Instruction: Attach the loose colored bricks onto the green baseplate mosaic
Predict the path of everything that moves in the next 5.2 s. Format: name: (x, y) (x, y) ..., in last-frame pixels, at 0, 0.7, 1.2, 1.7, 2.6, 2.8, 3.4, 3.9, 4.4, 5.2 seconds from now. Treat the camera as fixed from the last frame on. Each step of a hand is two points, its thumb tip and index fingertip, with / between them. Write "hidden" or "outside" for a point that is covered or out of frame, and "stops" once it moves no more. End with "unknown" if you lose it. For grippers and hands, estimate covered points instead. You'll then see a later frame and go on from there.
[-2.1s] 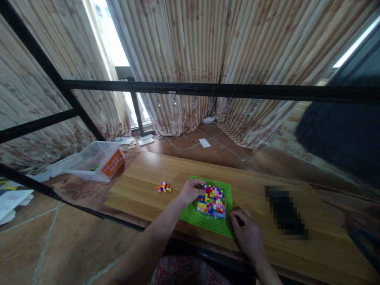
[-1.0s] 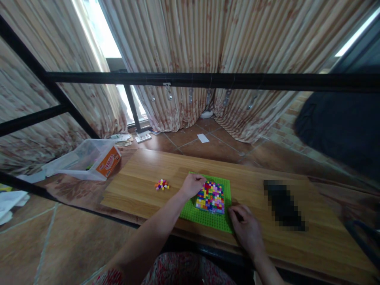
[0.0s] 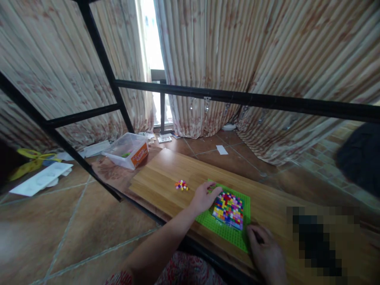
small toy brick: hidden (177, 186) (190, 190) (218, 193) (220, 194) (220, 194) (221, 193) hidden hidden hidden
small toy brick: hidden hidden hidden hidden hidden hidden hidden hidden (177, 184) (210, 190)
left hand: (219, 190)/(219, 188) (177, 189)/(179, 190) (190, 192)/(193, 193) (217, 194)/(222, 196) (221, 196)/(221, 187) (223, 197)/(226, 190) (225, 198)/(225, 192) (184, 189)/(186, 186) (176, 186)/(179, 186) (209, 194)/(215, 193)

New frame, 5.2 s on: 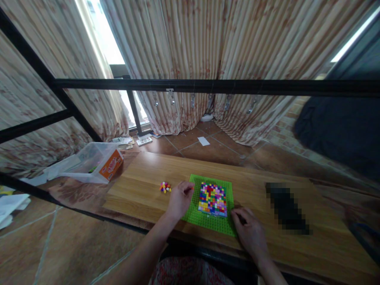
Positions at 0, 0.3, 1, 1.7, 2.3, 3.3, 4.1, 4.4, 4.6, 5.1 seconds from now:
small toy brick: (192, 187) (199, 186) (201, 186) (201, 187) (199, 183) hidden hidden hidden hidden hidden
small toy brick: hidden hidden hidden hidden hidden hidden (161, 190) (167, 192) (187, 195) (202, 187)
left hand: (192, 190)/(197, 188) (198, 189)/(203, 180) (198, 188)/(203, 180) (200, 188)/(202, 180) (197, 183)/(200, 180) (192, 179)/(197, 182) (162, 191)/(165, 192) (170, 193)/(172, 192) (187, 197)/(190, 196) (199, 190)/(202, 185)

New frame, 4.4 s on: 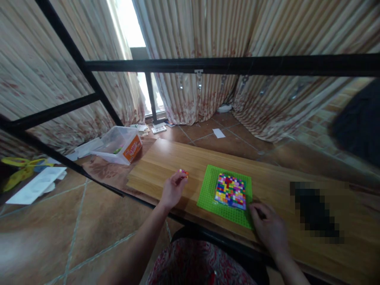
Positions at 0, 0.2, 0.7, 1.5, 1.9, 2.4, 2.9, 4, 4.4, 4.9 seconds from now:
small toy brick: (185, 178) (204, 183) (219, 178) (220, 178) (221, 178) (221, 177) (221, 179) hidden hidden hidden
small toy brick: hidden hidden hidden hidden hidden hidden hidden (182, 180) (187, 181) (220, 180)
left hand: (187, 180)/(189, 179) (204, 185)/(207, 185) (217, 180)/(220, 176) (219, 181)/(219, 173) (225, 181)/(219, 175) (225, 181)/(222, 174) (226, 181)/(222, 176) (185, 181)/(183, 182) (189, 182)/(190, 183) (219, 181)/(224, 183)

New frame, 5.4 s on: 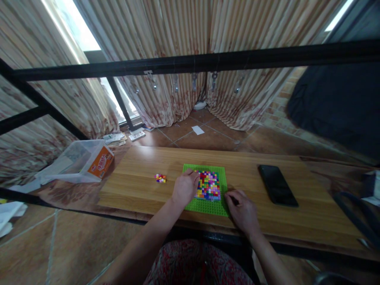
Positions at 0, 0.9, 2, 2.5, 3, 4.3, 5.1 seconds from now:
small toy brick: hidden hidden hidden (163, 180) (176, 183) (199, 177) (198, 179)
left hand: (198, 177)/(200, 180) (199, 179)/(198, 170) (172, 189)/(172, 182) (164, 184)/(168, 181) (177, 183)/(177, 186) (198, 177)/(202, 178) (197, 178)/(199, 172)

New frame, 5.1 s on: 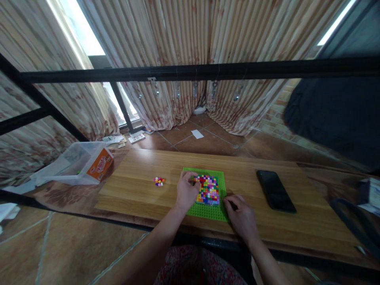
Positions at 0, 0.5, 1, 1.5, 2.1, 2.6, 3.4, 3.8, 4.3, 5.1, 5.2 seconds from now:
small toy brick: hidden hidden hidden (158, 185) (176, 188) (189, 188) (196, 200) (204, 184) stops
left hand: (196, 182)/(199, 176) (198, 184)/(199, 174) (193, 187)/(190, 176) (161, 187)/(164, 184) (177, 190)/(180, 191) (189, 191)/(191, 189) (197, 196)/(198, 207) (162, 183)/(162, 179) (168, 184)/(166, 173) (174, 191)/(179, 179) (174, 193)/(180, 180)
right hand: (225, 200)/(223, 203) (225, 200)/(224, 203) (225, 202)/(224, 203) (225, 203)/(225, 203) (224, 201)/(224, 203) (226, 200)/(224, 202) (198, 203)/(195, 202) (207, 184)/(206, 184) (203, 182)/(203, 183) (200, 182)/(204, 178) (200, 182)/(204, 178)

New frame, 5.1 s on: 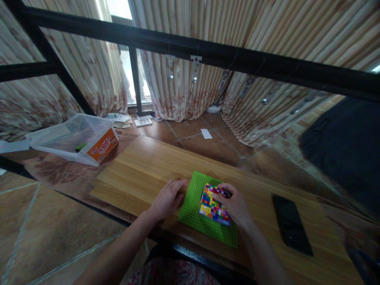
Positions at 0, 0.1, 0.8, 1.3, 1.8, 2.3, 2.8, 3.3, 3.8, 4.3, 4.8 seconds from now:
small red toy brick: hidden hidden (182, 190) (204, 196) (224, 202) (225, 202) (225, 202) (215, 193) (221, 194) (219, 192) (217, 190)
left hand: (180, 195)/(188, 183) (181, 197)/(191, 184) (176, 201)/(180, 183) (176, 199)/(180, 187) (177, 197)/(180, 188) (178, 197)/(181, 189) stops
right hand: (213, 193)/(216, 189) (213, 193)/(216, 189) (186, 192)/(180, 194) (206, 199)/(203, 197) (223, 204)/(222, 202) (225, 204)/(223, 204) (226, 203)/(225, 201) (218, 195)/(213, 195) (222, 197)/(218, 195) (222, 192)/(222, 194) (221, 191)/(222, 192)

